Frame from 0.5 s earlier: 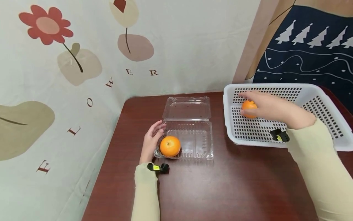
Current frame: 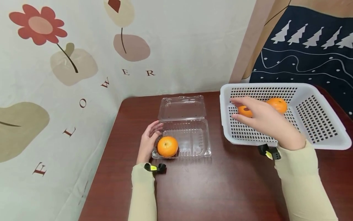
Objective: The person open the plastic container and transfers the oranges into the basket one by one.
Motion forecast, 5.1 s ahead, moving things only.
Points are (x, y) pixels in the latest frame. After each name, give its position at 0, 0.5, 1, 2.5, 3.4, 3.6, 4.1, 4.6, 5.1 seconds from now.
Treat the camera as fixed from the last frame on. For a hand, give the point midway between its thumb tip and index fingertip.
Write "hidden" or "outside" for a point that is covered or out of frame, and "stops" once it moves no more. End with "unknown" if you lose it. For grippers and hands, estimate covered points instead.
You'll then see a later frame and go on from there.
right hand: (227, 109) (225, 112) (223, 113) (210, 118) (192, 129) (189, 131) (182, 136) (177, 139) (174, 139)

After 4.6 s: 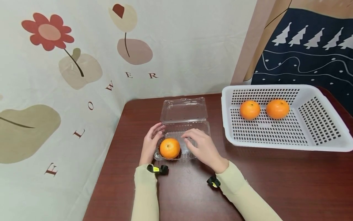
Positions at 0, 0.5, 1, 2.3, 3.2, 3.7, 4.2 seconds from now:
right hand: (178, 140) (175, 140) (172, 141) (165, 146) (162, 148) stops

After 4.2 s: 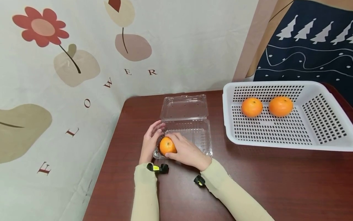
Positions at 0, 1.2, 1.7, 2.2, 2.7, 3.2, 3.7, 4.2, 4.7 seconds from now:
orange: (168, 146) (172, 143) (173, 143) (174, 143) (174, 142) (174, 141) (174, 140) stops
right hand: (160, 146) (162, 144) (163, 144) (165, 145) (165, 143) (165, 142) (164, 140) stops

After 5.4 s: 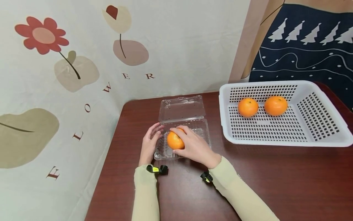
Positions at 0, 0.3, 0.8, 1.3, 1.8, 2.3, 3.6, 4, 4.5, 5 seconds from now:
orange: (176, 139) (178, 139) (182, 137) (184, 137) (191, 133) (203, 125) (225, 117) (233, 114) (242, 113) (249, 111)
right hand: (167, 142) (168, 141) (172, 139) (175, 139) (182, 134) (194, 126) (216, 116) (225, 112) (234, 111) (242, 109)

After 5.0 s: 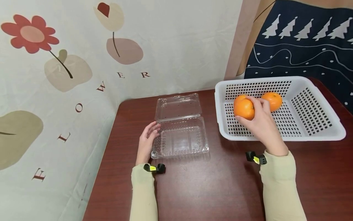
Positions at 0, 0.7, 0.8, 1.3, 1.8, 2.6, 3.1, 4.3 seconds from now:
orange: (244, 109) (249, 112) (249, 112) (251, 115) (253, 116) (252, 118) (251, 118) (255, 121)
right hand: (238, 106) (243, 108) (243, 108) (245, 111) (248, 112) (246, 117) (245, 118) (248, 121)

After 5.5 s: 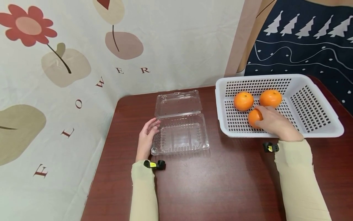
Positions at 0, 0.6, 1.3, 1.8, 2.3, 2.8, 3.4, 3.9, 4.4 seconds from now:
right hand: (250, 115) (251, 114) (252, 115) (251, 115) (254, 112) (253, 107) (245, 105) (242, 106) (239, 104)

